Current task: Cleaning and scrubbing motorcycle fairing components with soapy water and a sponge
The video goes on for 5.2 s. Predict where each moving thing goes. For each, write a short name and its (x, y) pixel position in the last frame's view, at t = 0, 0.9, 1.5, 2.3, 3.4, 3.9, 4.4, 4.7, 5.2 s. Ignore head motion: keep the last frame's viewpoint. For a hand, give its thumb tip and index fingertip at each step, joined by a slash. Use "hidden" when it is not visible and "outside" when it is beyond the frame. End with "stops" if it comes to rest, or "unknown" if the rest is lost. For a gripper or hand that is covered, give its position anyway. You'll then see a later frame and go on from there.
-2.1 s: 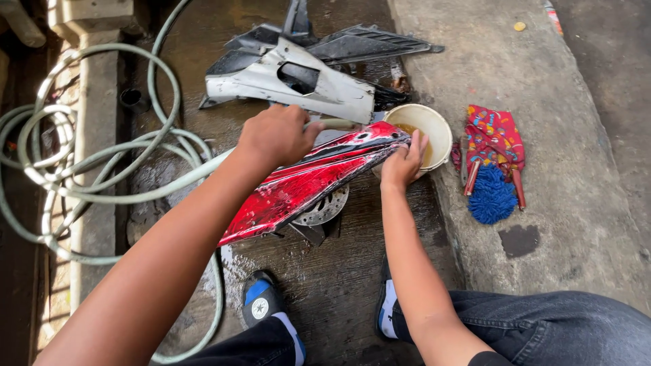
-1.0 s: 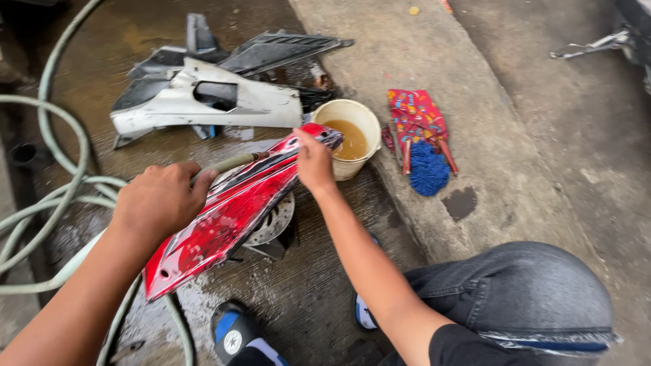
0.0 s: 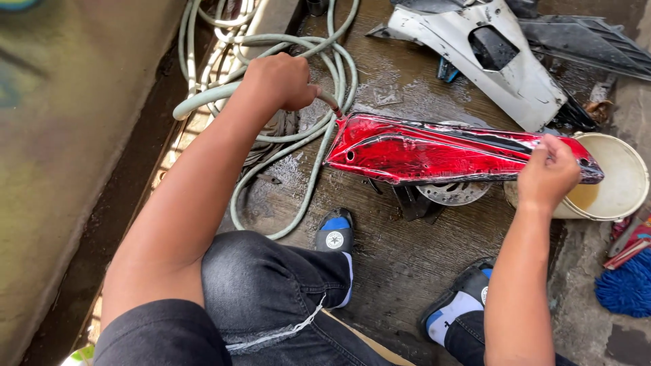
pale green garden hose: (323, 97) (364, 123) (391, 112) (462, 116) (276, 47) (322, 101) (329, 109) stops
left hand: (315, 91)/(289, 97) (349, 112)/(320, 116) (371, 99)/(352, 101) (445, 107)/(412, 114) (282, 67)/(273, 68) (327, 130)/(323, 123) (315, 51)/(318, 52) (473, 49)/(450, 56) outside
right hand: (543, 149)/(546, 137) (541, 149)/(542, 139) (542, 151)/(543, 141) (452, 142)/(472, 125) (549, 102)/(541, 48) unknown

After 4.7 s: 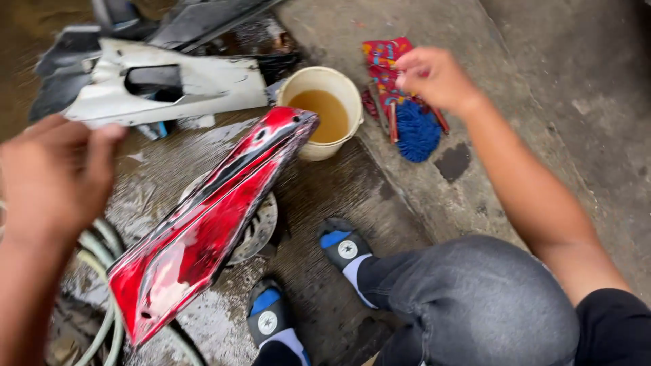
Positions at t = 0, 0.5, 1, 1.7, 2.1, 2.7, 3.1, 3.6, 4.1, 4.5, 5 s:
red motorcycle fairing panel: (203, 226) (203, 226) (203, 226) (203, 226) (203, 226) (203, 226) (203, 226) (228, 199) stops
blue chenille sponge: (416, 131) (425, 131) (312, 90) (130, 141) (107, 127) (119, 145) (216, 91) (343, 121) (345, 123) (353, 124) (354, 119)
left hand: (111, 134)/(101, 157) (418, 140)/(408, 119) (278, 59)/(314, 69) (98, 116)/(135, 116) (102, 125)/(127, 116) (110, 94)/(117, 96) (216, 129)/(178, 90) (255, 242)/(218, 177) stops
right hand: (403, 86)/(399, 69) (431, 130)/(425, 116) (310, 110)/(303, 64) (120, 127)/(117, 123) (89, 96)/(93, 110) (95, 120)/(100, 121) (213, 79)/(206, 78) (321, 102)/(315, 99) (329, 118)/(325, 110) (340, 133)/(340, 121) (336, 126)/(336, 115)

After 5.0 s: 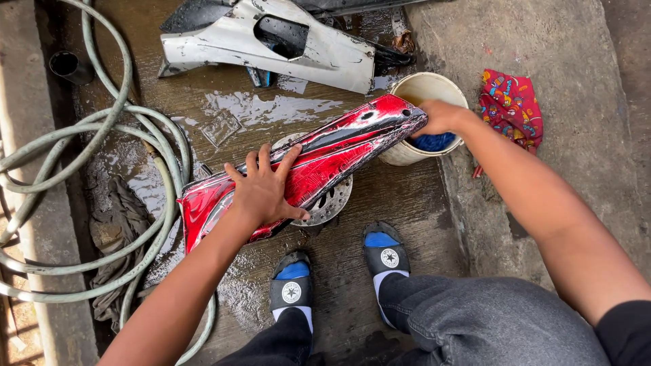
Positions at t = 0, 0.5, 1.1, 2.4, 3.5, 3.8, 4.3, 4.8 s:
red motorcycle fairing panel: (303, 168) (303, 169) (290, 176) (294, 179) (290, 163) (288, 165) (257, 160) (243, 171)
blue chenille sponge: (432, 139) (440, 112) (359, 117) (313, 131) (174, 206) (231, 177) (172, 191) (132, 177)
left hand: (307, 217)/(296, 144) (307, 217)/(298, 143) (310, 210)/(300, 144) (310, 209)/(296, 147) (176, 195)/(191, 189) (179, 195)/(190, 191) (170, 190)/(184, 182) (157, 198)/(176, 194)
right hand: (411, 138)/(415, 127) (434, 107)/(435, 104) (342, 139)/(340, 112) (300, 142)/(298, 120) (181, 232)/(156, 217) (231, 190)/(210, 178) (175, 211)/(151, 199) (125, 175)/(108, 163)

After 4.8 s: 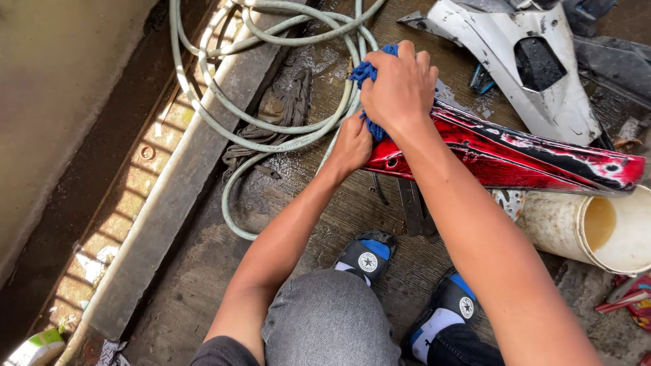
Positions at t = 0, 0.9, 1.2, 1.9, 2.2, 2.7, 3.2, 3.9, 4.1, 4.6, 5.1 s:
red motorcycle fairing panel: (488, 153) (496, 150) (482, 150) (484, 154) (459, 151) (482, 153) (498, 155) (495, 147) (494, 147) (496, 142) (525, 156)
blue chenille sponge: (374, 86) (420, 111) (479, 131) (436, 117) (575, 165) (514, 140) (440, 128) (425, 168) (389, 151) (403, 147) (479, 99)
left hand: (373, 115)/(381, 122) (385, 112)/(386, 121) (392, 105)/(377, 122) (392, 107)/(373, 121) (389, 107)/(370, 125) (402, 100)/(388, 114) (393, 102)/(393, 123) (380, 103)/(391, 115) (381, 103)/(388, 114) (386, 101)/(389, 121) (430, 146)/(406, 122)
right hand: (375, 81)/(369, 63) (388, 123)/(396, 120) (473, 127)/(487, 109) (423, 126)/(434, 104) (589, 149)/(600, 140) (502, 137)/(517, 122) (426, 129)/(427, 118) (415, 180)/(412, 173) (380, 167)/(376, 159) (394, 160)/(392, 147) (461, 98)/(466, 81)

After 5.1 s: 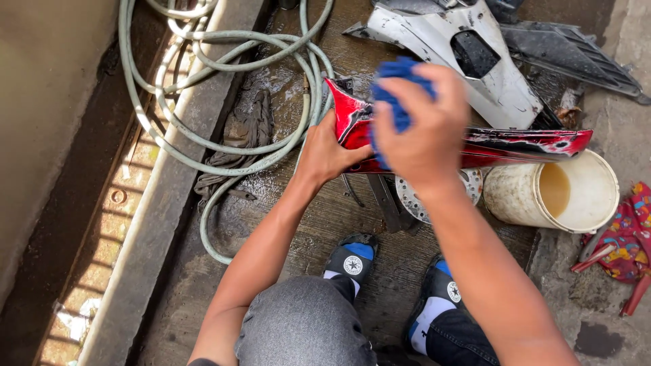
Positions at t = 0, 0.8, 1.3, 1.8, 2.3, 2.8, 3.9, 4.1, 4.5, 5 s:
red motorcycle fairing panel: (458, 142) (432, 148) (401, 166) (408, 164) (432, 161) (438, 162) (393, 161) stops
blue chenille sponge: (400, 100) (464, 141) (430, 159) (470, 142) (343, 169) (370, 157) (557, 188) (607, 182) (503, 138) (481, 143)
left hand: (373, 148)/(348, 130) (360, 134)/(345, 132) (322, 148)/(314, 165) (329, 148)/(322, 163) (319, 137)/(326, 158) (331, 141)/(328, 162) (322, 147)/(309, 140) (330, 145)/(309, 130) (347, 149)/(312, 114) (318, 133)/(309, 115)
right hand: (384, 101)/(383, 86) (444, 131)/(467, 117) (424, 155)/(428, 141) (460, 142)/(466, 132) (342, 185)/(338, 169) (349, 209)/(352, 153) (547, 190)/(555, 167) (599, 181)/(603, 158) (481, 153)/(493, 120) (467, 148)/(470, 131)

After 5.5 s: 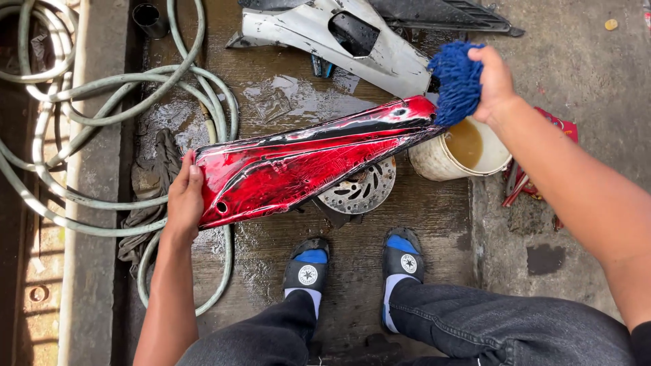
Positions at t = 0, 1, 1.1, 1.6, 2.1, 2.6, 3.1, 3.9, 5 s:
red motorcycle fairing panel: (310, 163) (341, 162) (335, 162) (330, 156) (333, 171) (329, 167) (316, 168) (330, 163) (321, 168)
blue chenille sponge: (456, 83) (222, 177) (211, 189) (208, 182) (384, 145) (377, 141) (367, 140) (340, 140) (399, 126)
left hand: (196, 168)/(193, 154) (200, 164)/(211, 150) (184, 164)/(208, 151) (157, 175)/(215, 160) (268, 199)/(229, 147) (335, 202)/(326, 136) (335, 199)/(322, 134) (334, 201)/(324, 140) (341, 198)/(325, 134)
right hand: (473, 53)/(457, 56) (220, 196)/(210, 179) (211, 205)/(197, 188) (205, 190)/(195, 173) (375, 141)/(380, 122) (368, 141)/(381, 120) (351, 143)/(363, 122) (334, 138)/(335, 119) (390, 116)/(395, 104)

